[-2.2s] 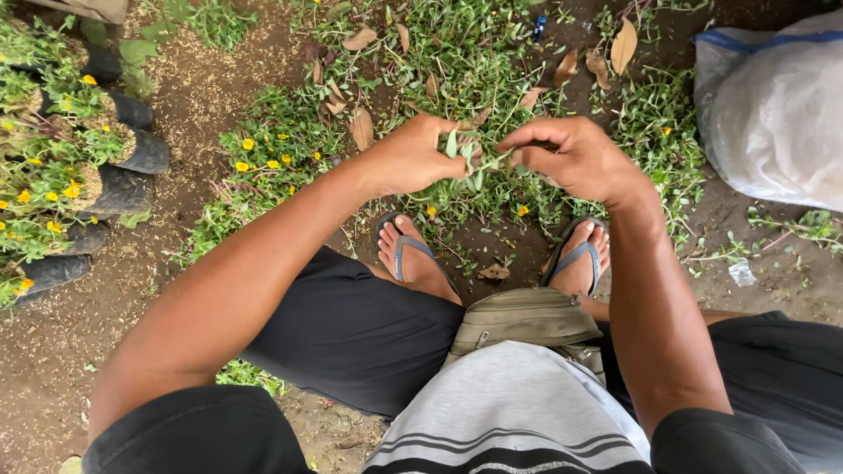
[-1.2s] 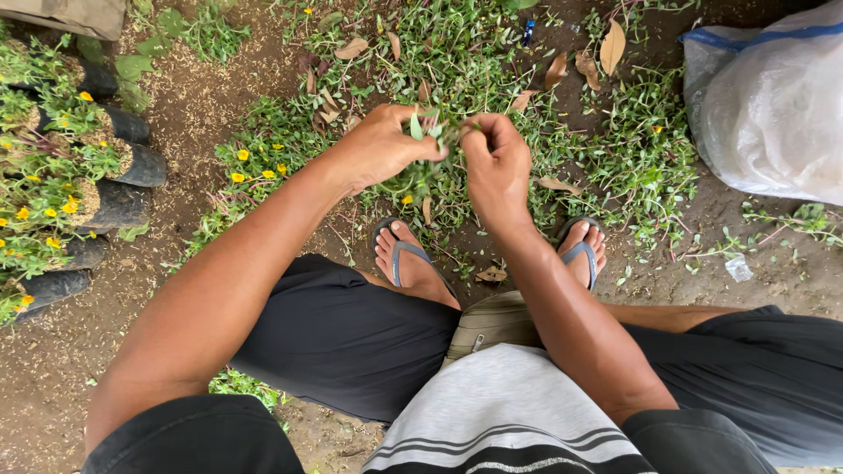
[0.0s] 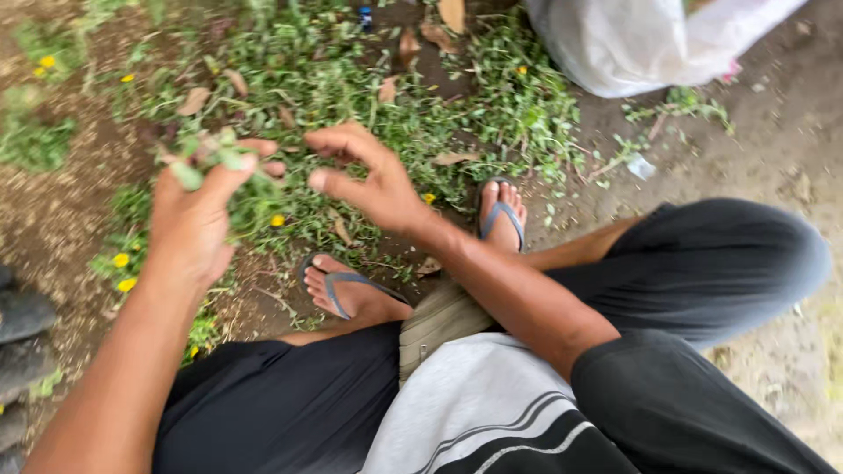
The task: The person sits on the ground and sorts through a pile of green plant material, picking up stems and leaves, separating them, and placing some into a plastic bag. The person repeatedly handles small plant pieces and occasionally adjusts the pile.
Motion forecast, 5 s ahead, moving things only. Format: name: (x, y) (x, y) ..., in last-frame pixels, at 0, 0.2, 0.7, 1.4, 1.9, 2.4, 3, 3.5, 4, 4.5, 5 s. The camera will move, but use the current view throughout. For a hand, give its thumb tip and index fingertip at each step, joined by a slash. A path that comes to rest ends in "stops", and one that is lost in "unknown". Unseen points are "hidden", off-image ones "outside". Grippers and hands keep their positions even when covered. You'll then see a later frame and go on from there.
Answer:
bunch of green leafy stems: (221, 169) (224, 168) (255, 174) (281, 155) (255, 156) (200, 148) (208, 143) (253, 146) (254, 157) (209, 162) (247, 157)
reddish-stemmed leafy sprig: hidden hidden (526, 139) (449, 95) (296, 155) (270, 163) hidden hidden hidden hidden hidden
thin green sprig: hidden hidden hidden hidden hidden hidden hidden hidden hidden (524, 129) (491, 89)
left hand: (247, 160)/(250, 149) (246, 161)/(242, 155) (282, 177)/(274, 163) (317, 170)/(293, 147) (287, 167)/(277, 149) (226, 135)/(215, 122) (241, 135)/(220, 123) (273, 154)/(259, 141) (298, 165)/(275, 146) (244, 160)/(223, 135) (281, 157)/(263, 136)
right hand: (334, 168)/(329, 144) (470, 93)/(473, 88) (525, 134)/(536, 137) (486, 95)/(484, 95) (293, 127)/(291, 126) (288, 192)/(275, 163) (288, 150)/(284, 137) (299, 122)/(286, 120) (295, 136)/(274, 124) (515, 142)/(519, 133) (500, 82)/(498, 83)

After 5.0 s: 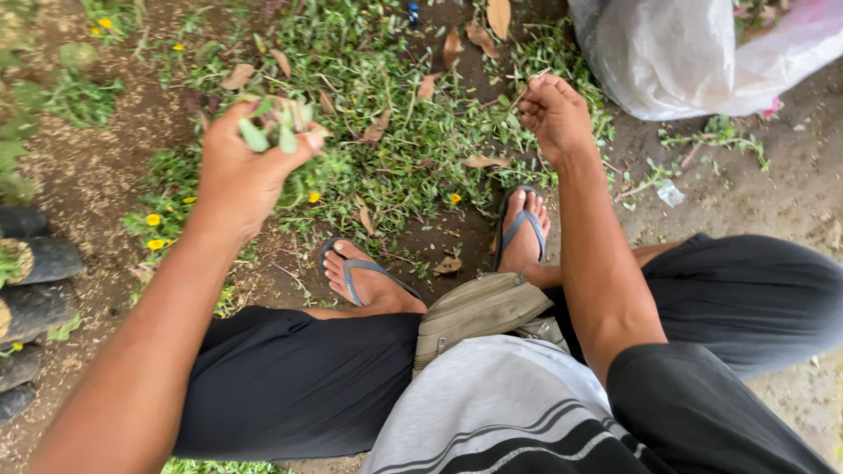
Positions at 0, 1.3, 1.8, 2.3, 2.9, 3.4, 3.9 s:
bunch of green leafy stems: (281, 136) (302, 170) (297, 157) (281, 131) (263, 137) (212, 432) outside
thin green sprig: (524, 92) (327, 164) hidden hidden hidden hidden hidden
small green sprig: hidden hidden (550, 134) (448, 103) hidden hidden hidden
left hand: (314, 139)/(298, 116) (327, 193)/(323, 177) (322, 166)/(320, 144) (314, 145)/(308, 125) (292, 136)/(286, 124) unknown
right hand: (535, 86)/(533, 86) (339, 161)/(341, 152) (524, 149)/(543, 143) (455, 97)/(458, 98) (293, 152)/(292, 133) (409, 128)/(407, 124) unknown

